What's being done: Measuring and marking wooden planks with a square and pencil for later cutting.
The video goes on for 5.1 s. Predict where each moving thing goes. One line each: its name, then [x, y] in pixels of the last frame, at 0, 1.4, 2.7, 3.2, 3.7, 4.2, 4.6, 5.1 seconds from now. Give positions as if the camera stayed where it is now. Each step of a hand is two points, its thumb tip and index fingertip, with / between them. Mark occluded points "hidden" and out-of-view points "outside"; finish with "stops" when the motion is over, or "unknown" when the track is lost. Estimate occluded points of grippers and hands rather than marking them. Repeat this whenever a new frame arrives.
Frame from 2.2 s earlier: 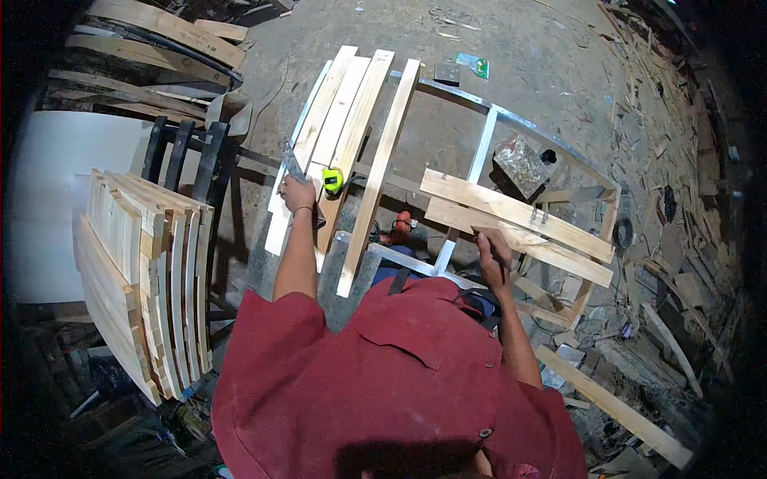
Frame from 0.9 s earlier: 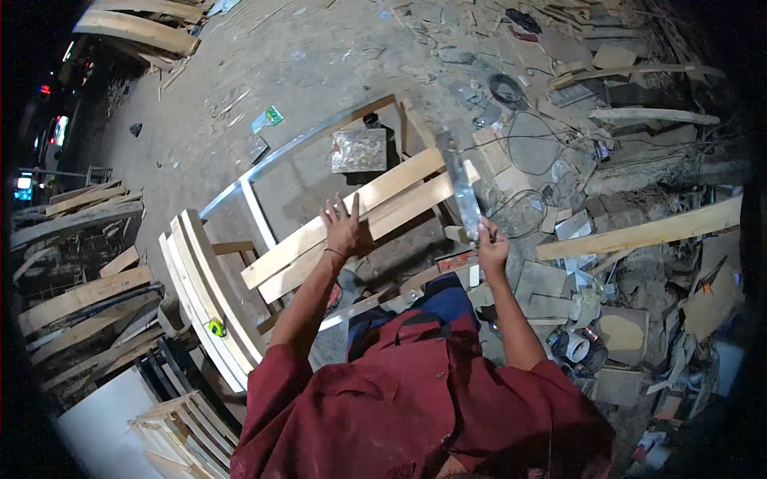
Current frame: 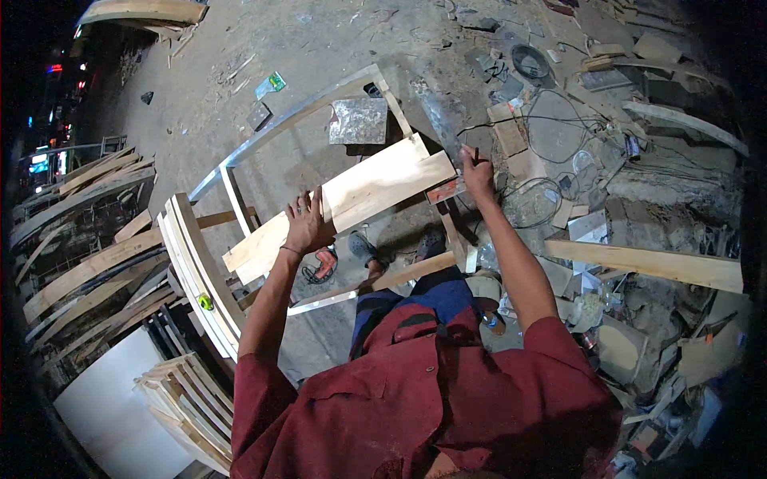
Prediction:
metal try square with red handle: [453, 146] [446, 148] [382, 166] [386, 163] [381, 161] stops
dark pencil: [476, 157] [470, 163] [423, 211] [426, 212] [419, 210] [420, 209] [418, 210] [396, 171]
short pale wooden plank: [350, 212] [336, 217] stops
left hand: [331, 231]/[315, 187] [343, 236]/[330, 179] [384, 183]/[372, 160] stops
right hand: [463, 151]/[461, 147] [457, 157]/[455, 154] [407, 208]/[407, 218] [413, 206]/[416, 212] [403, 207]/[409, 217] [406, 208]/[414, 219] [405, 207]/[412, 215] [388, 172]/[387, 156]

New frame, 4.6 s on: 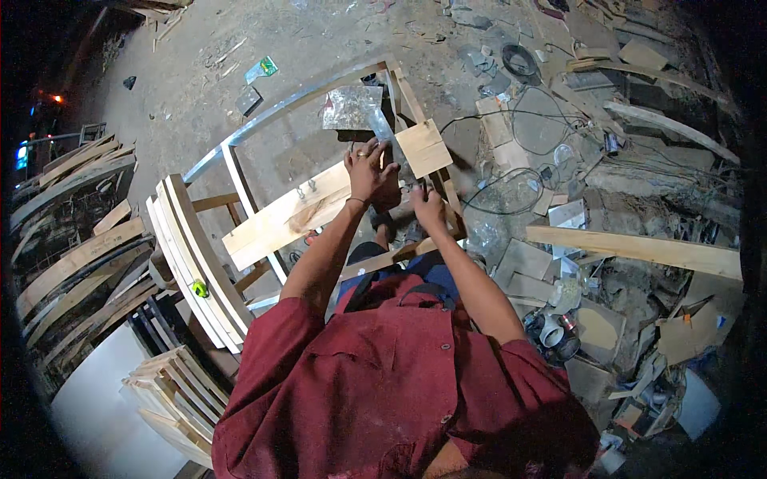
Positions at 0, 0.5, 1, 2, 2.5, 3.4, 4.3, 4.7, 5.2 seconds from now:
metal try square with red handle: [391, 141] [390, 142] [391, 141] [385, 147] [372, 151] stops
dark pencil: [425, 190] [414, 152] [415, 168] [423, 189] hidden hidden hidden hidden hidden
left hand: [397, 166]/[386, 142] [396, 165]/[386, 143] [397, 165]/[386, 142] [390, 169]/[380, 145] [378, 174]/[368, 151] stops
right hand: [414, 187]/[419, 195] [407, 152]/[406, 138] [411, 167]/[408, 155] [408, 200]/[416, 195] [396, 206]/[404, 200] stops

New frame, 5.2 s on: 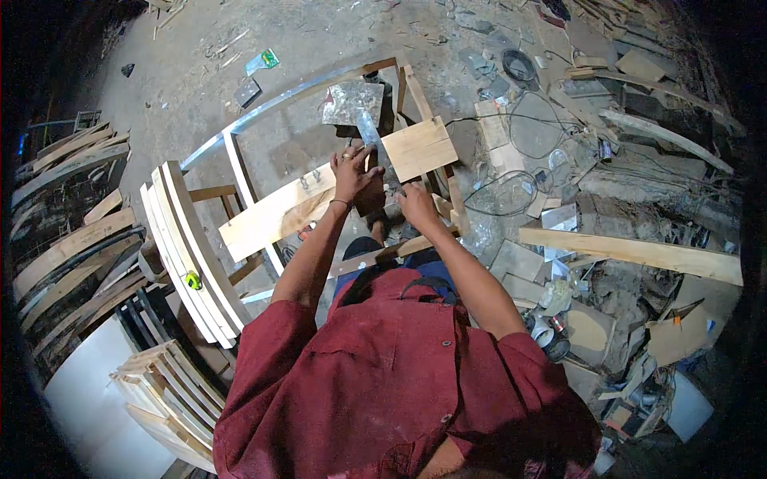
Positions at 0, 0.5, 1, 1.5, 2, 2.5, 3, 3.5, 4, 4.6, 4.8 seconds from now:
metal try square with red handle: [376, 146] [375, 146] [376, 142] [376, 142] [377, 147] [378, 146] [377, 146] [379, 151] [323, 176] [243, 230] [240, 226]
dark pencil: hidden hidden [399, 152] [398, 165] [424, 186] [403, 149] [413, 186] [419, 190] [365, 217] [284, 256] [280, 254]
left hand: [382, 170]/[372, 147] [381, 170]/[372, 146] [381, 168]/[371, 144] [382, 168]/[371, 143] [380, 169]/[369, 143] [383, 169]/[369, 142] [382, 170]/[371, 144] [380, 169]/[369, 142] [265, 189]/[256, 180] [228, 232]/[218, 221] [230, 229]/[219, 214]
right hand: [397, 197]/[404, 192] [400, 197]/[406, 193] [393, 152]/[388, 143] [395, 164]/[392, 159] [412, 186]/[423, 197] [394, 146]/[391, 137] [408, 185]/[404, 176] [407, 190]/[413, 189] [350, 221]/[351, 221] [272, 258]/[274, 259] [269, 259]/[273, 257]

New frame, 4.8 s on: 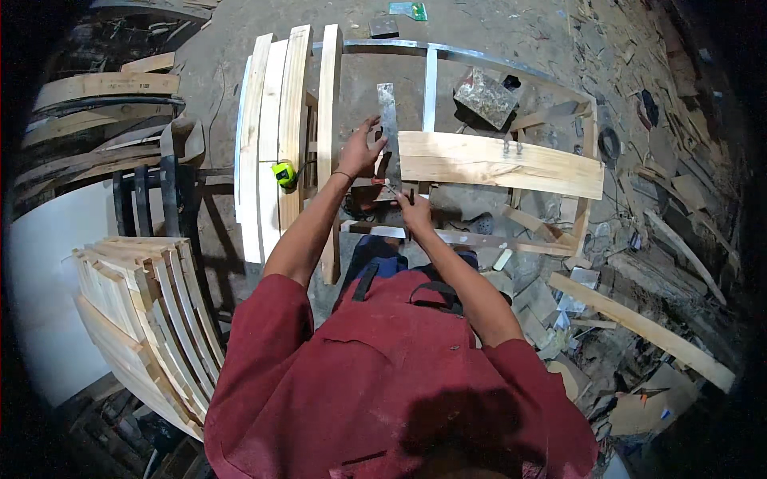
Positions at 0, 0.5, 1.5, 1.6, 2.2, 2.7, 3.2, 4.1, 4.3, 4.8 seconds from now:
metal try square with red handle: [389, 144] [390, 138] [390, 137] [390, 137] [391, 137] [393, 136] [392, 138] [257, 187] [252, 203] [261, 213]
dark pencil: [411, 196] [409, 196] [407, 197] [407, 197] [426, 188] [412, 147] [409, 167] [444, 229] [436, 226] [507, 257]
left hand: [386, 139]/[377, 117] [390, 147]/[385, 124] [391, 149]/[389, 128] [390, 149]/[389, 128] [391, 148]/[390, 127] [392, 147]/[390, 126] [392, 147]/[390, 126] [265, 181]/[259, 183] [259, 196]/[251, 200] [432, 199]/[423, 168]
right hand: [397, 195]/[397, 196] [394, 191]/[394, 189] [394, 193]/[395, 193] [394, 193]/[395, 193] [416, 183]/[420, 187] [408, 149]/[409, 137] [407, 168]/[408, 158] [440, 228]/[440, 219] [435, 228]/[434, 218] [517, 242]/[510, 251]

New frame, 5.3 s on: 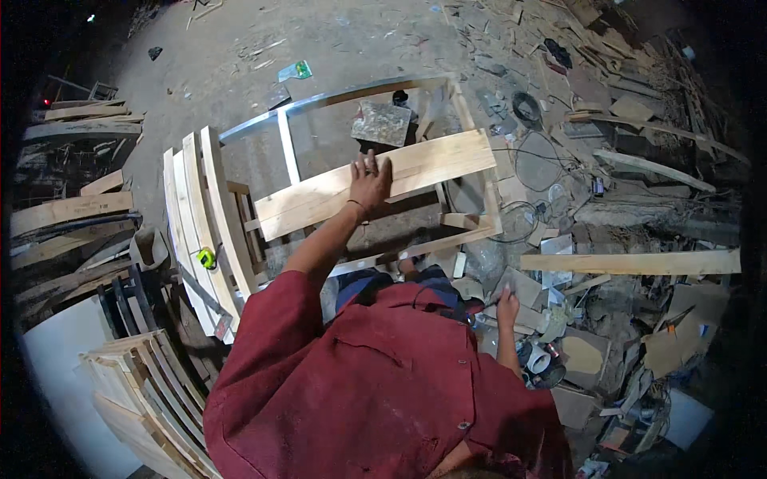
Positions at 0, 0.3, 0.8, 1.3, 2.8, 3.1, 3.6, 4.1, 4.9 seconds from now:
dark pencil: [508, 295] [509, 287] [510, 275] [512, 300] [505, 296] [510, 312] [517, 317] [494, 310] [472, 269]
short pale wooden plank: [374, 166] [381, 165] [378, 165] [390, 179] [398, 181] [397, 198] [396, 183] [390, 181] [390, 181]
short pale wooden plank: [381, 187] [386, 186] [384, 186] [392, 194] [398, 199] [399, 208] [400, 198] [393, 195] [393, 195]
left hand: [390, 192]/[386, 158] [384, 193]/[386, 156] [385, 190]/[387, 159] [388, 193]/[389, 170] [388, 196]/[384, 177] [396, 212]/[391, 205] [393, 174]/[387, 185] [276, 210]/[259, 203] [209, 285]/[211, 286]
right hand: [505, 287]/[498, 298] [506, 319]/[504, 332] [519, 260]/[510, 271] [519, 285]/[510, 297] [517, 280]/[507, 291] [521, 296]/[514, 303] [529, 303]/[519, 312] [509, 296]/[500, 305] [469, 256]/[465, 254]

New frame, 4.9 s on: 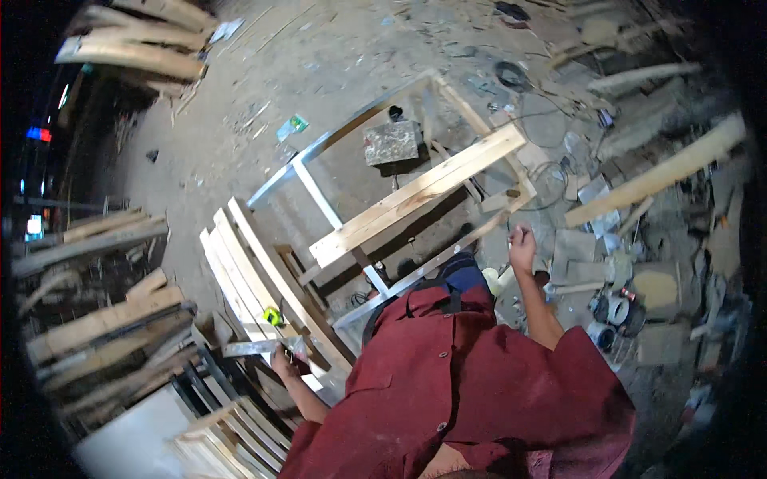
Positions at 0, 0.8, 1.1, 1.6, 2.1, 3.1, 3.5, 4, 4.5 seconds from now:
metal try square with red handle: [266, 347] [528, 137] [528, 121] [517, 118] [513, 120] [491, 129] stops
dark pencil: [523, 237] [542, 183] [543, 157] [527, 157] [525, 157] [506, 184] [504, 180] [500, 183] [497, 183]
short pale wooden plank: [418, 186] [420, 184] [424, 181] [427, 180] [432, 175] [438, 173] stops
short pale wooden plank: [425, 198] [427, 196] [430, 194] [434, 193] [440, 188] [449, 182] stops
left hand: [281, 340]/[284, 341] [475, 173]/[460, 150] [471, 178]/[453, 151] [464, 174]/[452, 155] [466, 172]/[455, 156] [487, 153]/[479, 138] stops
right hand: [515, 226]/[511, 227] [534, 175]/[530, 170] [537, 149]/[534, 148] [523, 149]/[519, 147] [521, 152]/[518, 151] [494, 176]/[496, 177] [493, 175]/[493, 185] [489, 176]/[488, 182] [488, 176]/[487, 183]

